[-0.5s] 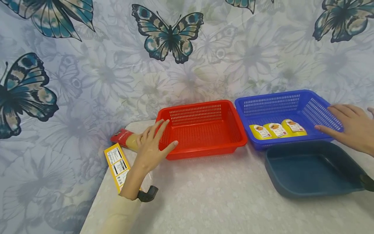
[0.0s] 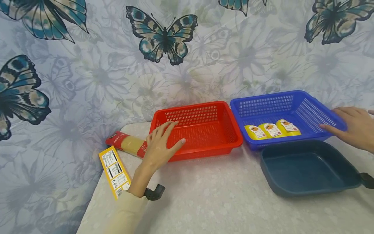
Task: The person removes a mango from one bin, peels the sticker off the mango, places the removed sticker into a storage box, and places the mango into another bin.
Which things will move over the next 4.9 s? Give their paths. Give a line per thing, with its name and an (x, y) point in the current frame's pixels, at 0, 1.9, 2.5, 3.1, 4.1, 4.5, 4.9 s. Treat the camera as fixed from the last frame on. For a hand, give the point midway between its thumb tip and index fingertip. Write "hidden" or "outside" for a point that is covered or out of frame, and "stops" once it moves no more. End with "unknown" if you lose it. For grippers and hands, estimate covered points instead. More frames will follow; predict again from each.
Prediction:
left hand: (177, 130) (230, 120) (247, 120) (268, 116) (280, 117) (283, 121) (286, 123)

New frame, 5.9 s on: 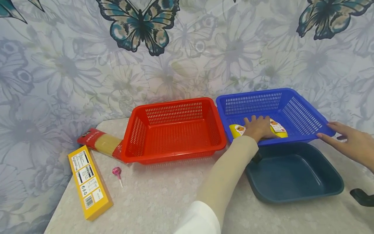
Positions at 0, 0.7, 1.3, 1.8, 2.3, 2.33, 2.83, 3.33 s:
yellow mango: (277, 130) (280, 125) (279, 120) (273, 123) (262, 135) (261, 136) (248, 155) (228, 167)
white printed fruit sticker: (276, 127) (279, 119) (277, 114) (271, 117) (260, 129) (259, 130) (245, 148) (225, 160)
left hand: (269, 127) (274, 121) (273, 116) (268, 119) (257, 130) (256, 130) (243, 147) (224, 160)
right hand: (320, 130) (321, 131) (321, 130) (321, 130) (319, 128) (319, 128) (317, 128) (321, 138)

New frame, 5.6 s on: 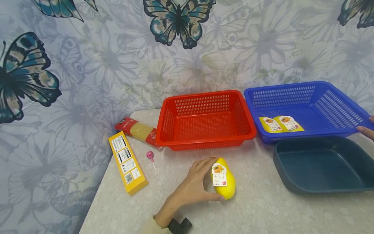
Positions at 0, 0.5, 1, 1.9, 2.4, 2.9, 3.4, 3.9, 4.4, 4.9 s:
white printed fruit sticker: (220, 175) (221, 177) (221, 177) (221, 177) (221, 177) (221, 177) (221, 176) (218, 176) (217, 172) (223, 167)

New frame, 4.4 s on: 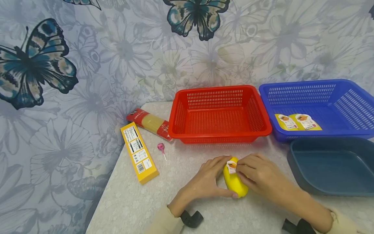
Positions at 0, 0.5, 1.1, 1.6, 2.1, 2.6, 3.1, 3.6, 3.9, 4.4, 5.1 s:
white printed fruit sticker: (233, 168) (239, 163) (263, 149) (293, 149) (309, 151) (325, 158) (333, 173) (326, 171) stops
right hand: (232, 173) (240, 164) (266, 152) (295, 151) (311, 151) (326, 154) (325, 154) (310, 152) (302, 149) (287, 143) (267, 135)

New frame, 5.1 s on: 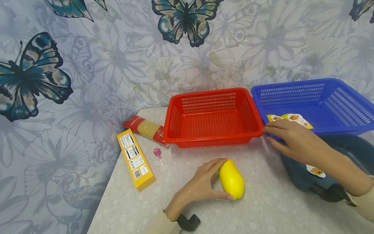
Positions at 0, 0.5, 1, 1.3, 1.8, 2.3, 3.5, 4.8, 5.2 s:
yellow mango: (232, 179) (232, 180) (232, 180) (232, 179) (237, 180) (234, 166) (230, 113) (234, 103) (233, 108)
left hand: (225, 177) (224, 177) (224, 177) (225, 178) (229, 177) (226, 163) (223, 110) (229, 101) (228, 106)
right hand: (259, 135) (256, 137) (254, 139) (254, 140) stops

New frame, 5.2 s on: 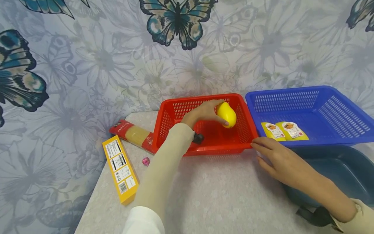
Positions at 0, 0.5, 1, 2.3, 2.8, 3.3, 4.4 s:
left hand: (222, 112) (222, 119) (222, 118) (217, 106) (212, 113) (200, 125) (164, 139)

